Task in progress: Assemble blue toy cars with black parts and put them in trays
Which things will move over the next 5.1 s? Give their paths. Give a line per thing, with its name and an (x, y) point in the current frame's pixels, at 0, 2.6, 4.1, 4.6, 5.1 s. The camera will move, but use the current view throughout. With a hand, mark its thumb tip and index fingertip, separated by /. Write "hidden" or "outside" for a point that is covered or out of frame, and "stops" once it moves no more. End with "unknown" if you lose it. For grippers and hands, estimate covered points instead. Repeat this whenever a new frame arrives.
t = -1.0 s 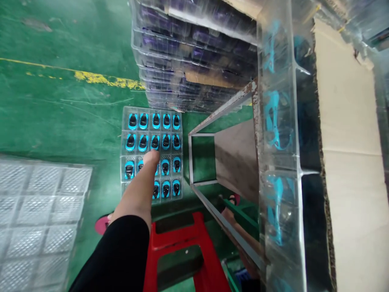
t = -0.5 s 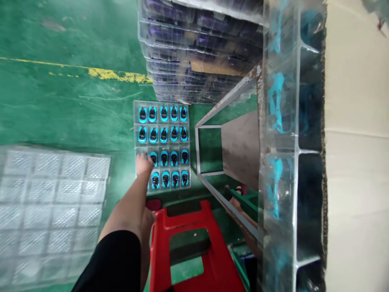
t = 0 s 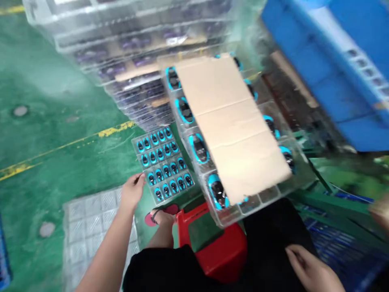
brown cardboard sheet: (231, 126) (231, 126) (231, 126) (156, 160) (156, 160)
red plastic stool: (213, 242) (217, 232) (158, 220) stops
left hand: (144, 174)/(146, 176) (212, 227)/(208, 220) (170, 226)/(176, 223) (160, 208)/(163, 202) (170, 210)/(171, 203)
right hand: (287, 254)/(286, 253) (291, 260)/(289, 254) (176, 186)/(179, 186) (174, 179)/(175, 181) (175, 177)/(175, 179)

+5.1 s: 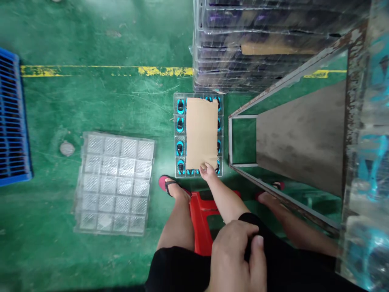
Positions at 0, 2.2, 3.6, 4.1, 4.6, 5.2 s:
brown cardboard sheet: (202, 134) (157, 132) hidden hidden (196, 137) (196, 137)
red plastic stool: (205, 221) (205, 221) (205, 221) (205, 221) (205, 221) outside
left hand: (253, 240)/(260, 232) (272, 255)/(278, 248) (267, 251)/(277, 241) (266, 245)/(276, 234) (264, 239)/(255, 223) outside
right hand: (206, 161)/(204, 162) (182, 180)/(180, 179) unknown

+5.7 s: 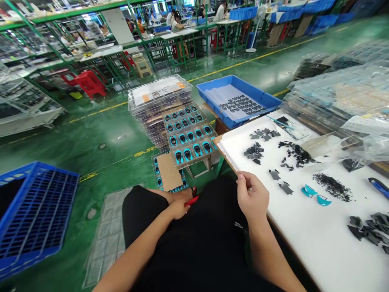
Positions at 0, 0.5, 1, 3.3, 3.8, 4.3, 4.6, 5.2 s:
red plastic stool: (191, 202) (184, 192) (174, 175) hidden hidden hidden hidden hidden
blue toy car body: hidden hidden hidden (217, 161) (293, 194) (294, 203) (298, 231) (334, 237)
left hand: (193, 207)/(191, 205) (224, 189)/(225, 187) (234, 186)/(232, 184) (225, 166)/(223, 163) (286, 192)/(287, 188) (303, 200)/(291, 210) (308, 228)/(292, 244) (284, 187)/(288, 192)
right hand: (241, 176)/(237, 173) (241, 177)/(240, 177) (242, 178)/(245, 182) (231, 204)/(232, 204) unknown

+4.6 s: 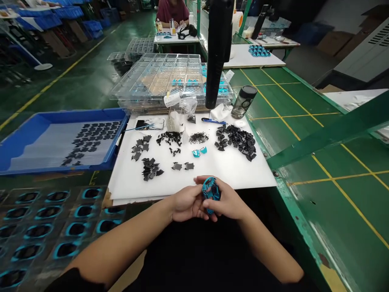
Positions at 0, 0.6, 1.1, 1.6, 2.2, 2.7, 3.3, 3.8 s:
blue toy car body: (210, 193) (219, 167) (201, 168) stops
flat black plastic insert: (189, 165) (191, 168) (186, 171) (199, 165) (199, 169) stops
left hand: (210, 183)/(216, 201) (186, 168)/(191, 167) (183, 172)/(188, 166) (197, 174)/(203, 169) (198, 175)/(201, 171) (198, 175)/(200, 175) (198, 176)/(197, 179) (196, 179)/(201, 173)
right hand: (204, 204)/(202, 178) (226, 156)/(214, 155) (209, 159)/(198, 158) (206, 158)/(196, 158) stops

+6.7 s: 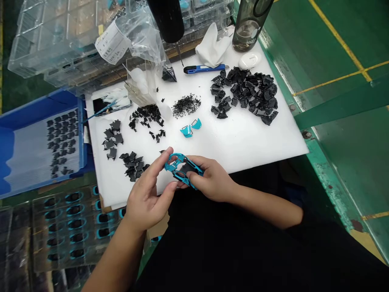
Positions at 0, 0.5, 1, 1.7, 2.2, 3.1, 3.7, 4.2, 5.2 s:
blue toy car body: (184, 170) (177, 174) (173, 179) (179, 185) (178, 188) (203, 182) (196, 181) (183, 168) (193, 152)
flat black plastic insert: (185, 170) (179, 174) (175, 179) (182, 184) (179, 186) (204, 179) (199, 178) hidden hidden
left hand: (174, 183)/(165, 151) (168, 180)/(164, 156) (163, 184)/(157, 159) (171, 195)/(164, 168) (169, 196)/(163, 169) (193, 191)/(198, 162) (188, 189)/(191, 157) (180, 166)/(179, 147) (139, 154)/(140, 159)
right hand: (187, 174)/(171, 165) (182, 174)/(182, 169) (177, 179)/(177, 176) (183, 182)/(184, 182) (180, 184)/(182, 186) (203, 187)/(206, 183) (196, 178)/(199, 179) (178, 177)/(179, 171) (193, 138)/(187, 145)

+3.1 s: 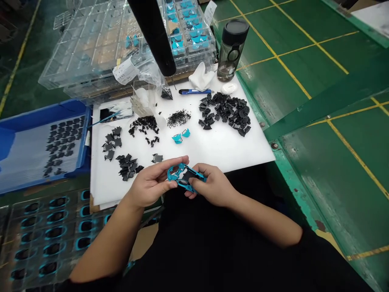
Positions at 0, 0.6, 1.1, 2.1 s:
blue toy car body: (185, 177) (180, 175) (170, 165) (179, 153)
left hand: (176, 184)/(181, 159) (172, 181)/(176, 155) (167, 163)/(169, 148) (134, 156)/(135, 160)
right hand: (186, 182)/(188, 180) (180, 174)/(183, 176) (165, 170)/(167, 169) (179, 141)/(175, 148)

